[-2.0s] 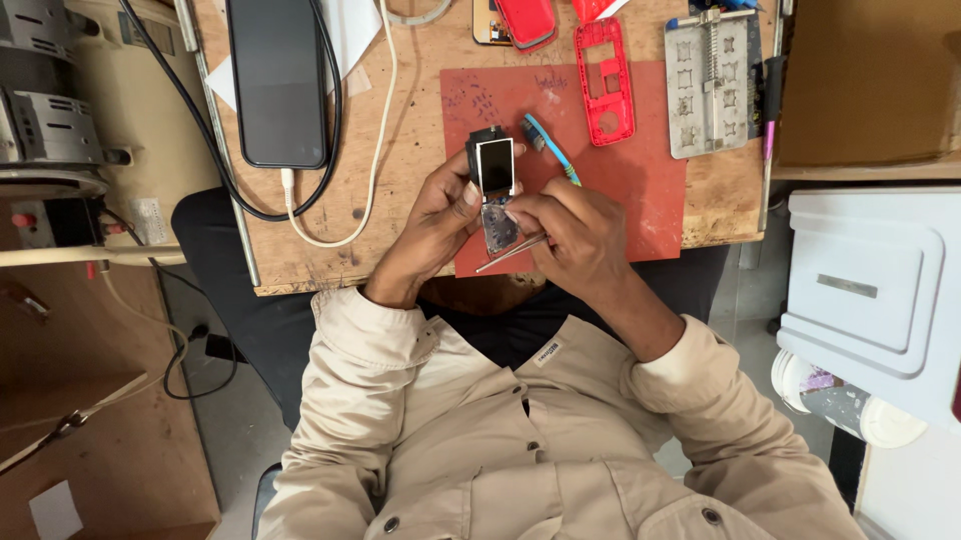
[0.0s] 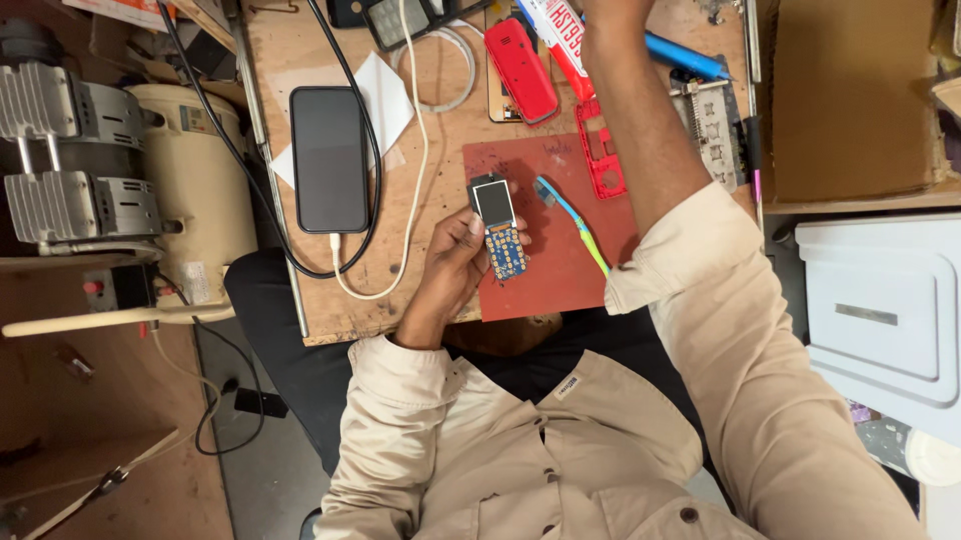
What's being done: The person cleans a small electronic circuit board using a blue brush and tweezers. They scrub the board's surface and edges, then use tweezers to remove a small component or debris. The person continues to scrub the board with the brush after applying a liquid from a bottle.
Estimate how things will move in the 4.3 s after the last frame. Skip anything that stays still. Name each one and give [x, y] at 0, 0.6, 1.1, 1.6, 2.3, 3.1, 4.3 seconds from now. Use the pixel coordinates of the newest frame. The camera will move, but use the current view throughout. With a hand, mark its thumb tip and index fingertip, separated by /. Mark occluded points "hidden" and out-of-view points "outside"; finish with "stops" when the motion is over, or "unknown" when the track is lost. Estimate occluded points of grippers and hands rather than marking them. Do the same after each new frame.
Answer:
blue phone circuit board with screen: [499, 226] [500, 228] [506, 227] [512, 241] [528, 255] [526, 254] [553, 257]
blue and green toothbrush: [583, 231] [583, 231] [583, 231] [634, 212] [662, 192] stops
metal tweezers: hidden hidden [608, 227] [660, 244] [607, 270] [619, 257] [625, 228]
left hand: [480, 209]/[513, 188] [485, 213]/[516, 190] [494, 245]/[500, 193] [501, 259]/[504, 206] [531, 286]/[515, 230] [528, 285]/[506, 231] [534, 294]/[528, 231]

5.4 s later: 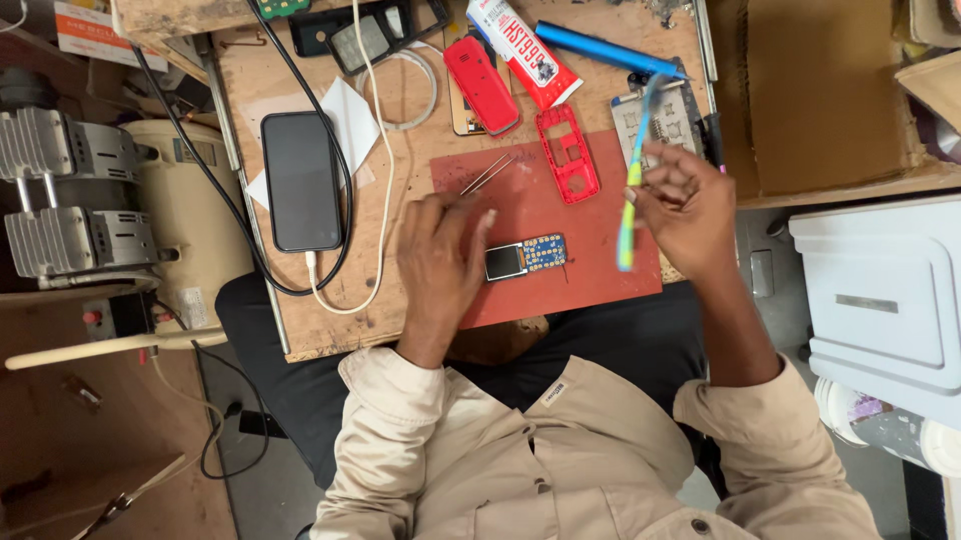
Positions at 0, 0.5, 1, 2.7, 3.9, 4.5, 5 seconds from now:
blue and green toothbrush: [635, 170] [487, 165] [490, 153] [514, 195] [485, 203] [764, 251] [695, 268]
clear plastic spray bottle: hidden hidden outside [605, 232] hidden hidden hidden
left hand: [492, 220]/[481, 196] [482, 228]/[484, 222] [476, 212]/[478, 212] [487, 253]/[483, 249] [488, 249]/[493, 254] [585, 305]/[573, 284] [504, 281]/[495, 241]

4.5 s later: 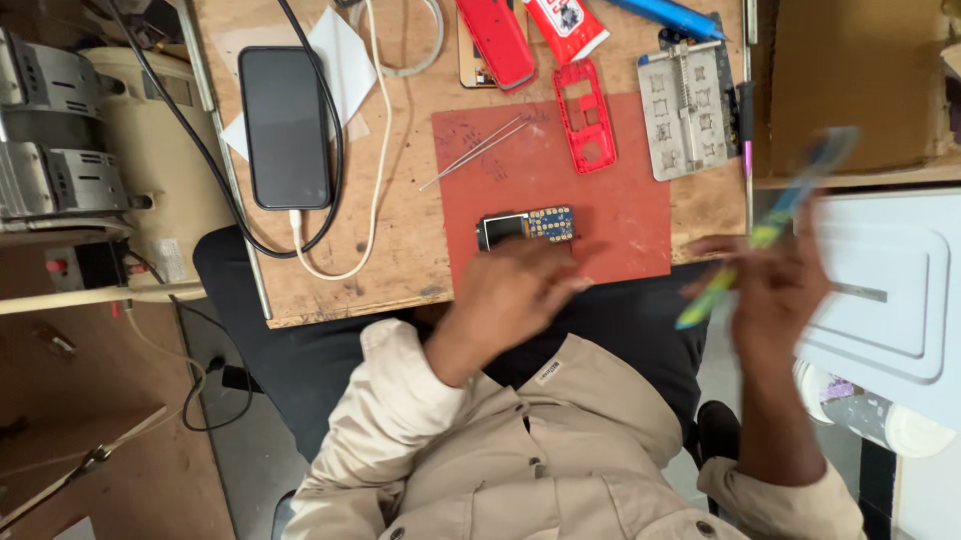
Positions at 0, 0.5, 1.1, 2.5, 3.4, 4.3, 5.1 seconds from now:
blue phone circuit board with screen: [526, 228] [509, 226] [500, 223] [497, 219] [494, 225] [494, 225] [502, 227]
blue and green toothbrush: [766, 233] [692, 250] [544, 255] [553, 251] [568, 248] [558, 261] [548, 255]
left hand: [580, 285]/[568, 262] [496, 258]/[487, 217] [501, 260]/[490, 218] stops
right hand: [747, 245]/[797, 198] [692, 274]/[703, 233] [544, 272]/[538, 223] [554, 267]/[548, 224] [568, 260]/[559, 219] [557, 272]/[546, 230] [542, 264]/[536, 223]

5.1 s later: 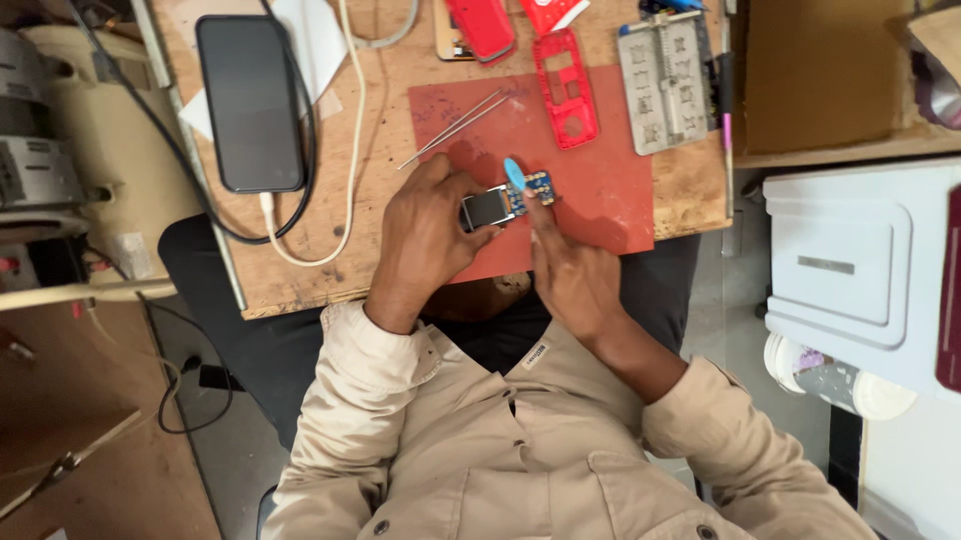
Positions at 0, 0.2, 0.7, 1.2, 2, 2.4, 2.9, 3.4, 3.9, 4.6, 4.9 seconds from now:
blue and green toothbrush: [544, 229] [543, 263] [550, 263] [553, 274] [550, 260] [540, 258] [564, 247] [561, 225] [542, 246] [565, 230] [576, 247]
right hand: [537, 239]/[532, 194] [536, 266]/[533, 220] [539, 265]/[538, 216] [542, 274]/[539, 228] [541, 267]/[536, 219] [537, 267]/[528, 221] [555, 254]/[554, 210] [551, 234]/[551, 193] [539, 253]/[536, 206] [558, 243]/[558, 196] [565, 258]/[569, 211]

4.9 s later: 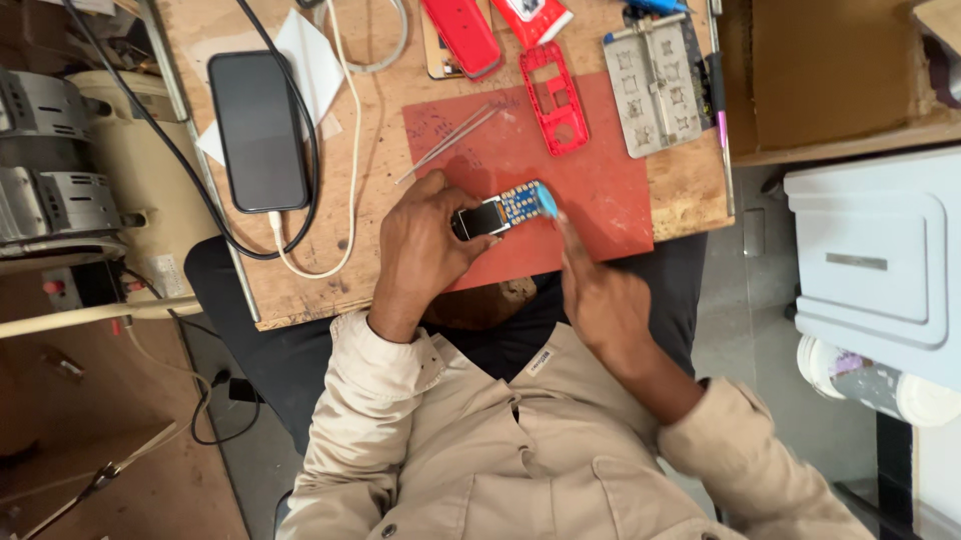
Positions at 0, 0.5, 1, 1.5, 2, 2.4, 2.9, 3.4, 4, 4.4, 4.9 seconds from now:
blue and green toothbrush: [575, 252] [570, 239] [567, 232] [566, 239] [559, 257] [541, 260] [550, 271] [564, 277] [549, 261] [543, 256] [563, 246]
right hand: [566, 263]/[567, 217] [562, 249]/[560, 203] [564, 242]/[556, 199] [562, 248]/[552, 203] [549, 260]/[542, 216] [534, 264]/[527, 219] [542, 274]/[536, 229] [556, 276]/[550, 231] [549, 266]/[545, 225] [537, 259]/[531, 217] [552, 251]/[549, 210]

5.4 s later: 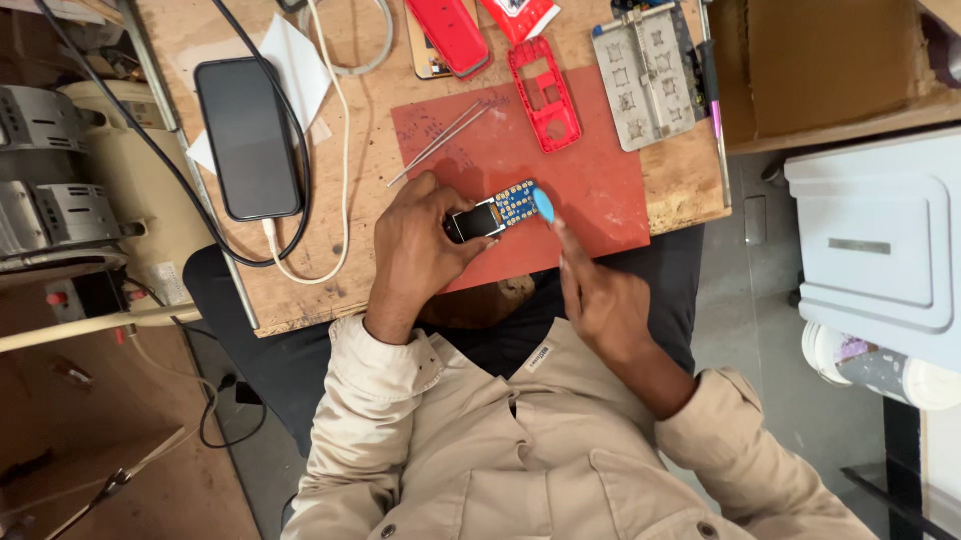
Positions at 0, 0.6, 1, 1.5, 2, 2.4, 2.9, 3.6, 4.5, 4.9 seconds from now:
blue and green toothbrush: [575, 256] [568, 238] [563, 237] [563, 260] [565, 253] [578, 256] [539, 250] [554, 278] [556, 276] [545, 269]
right hand: [560, 262]/[558, 221] [555, 250]/[552, 207] [550, 247]/[547, 204] [551, 266]/[549, 222] [556, 260]/[552, 216] [567, 262]/[565, 217] [532, 263]/[525, 217] [543, 283]/[533, 238] [548, 278]/[542, 234] [542, 270]/[538, 226]

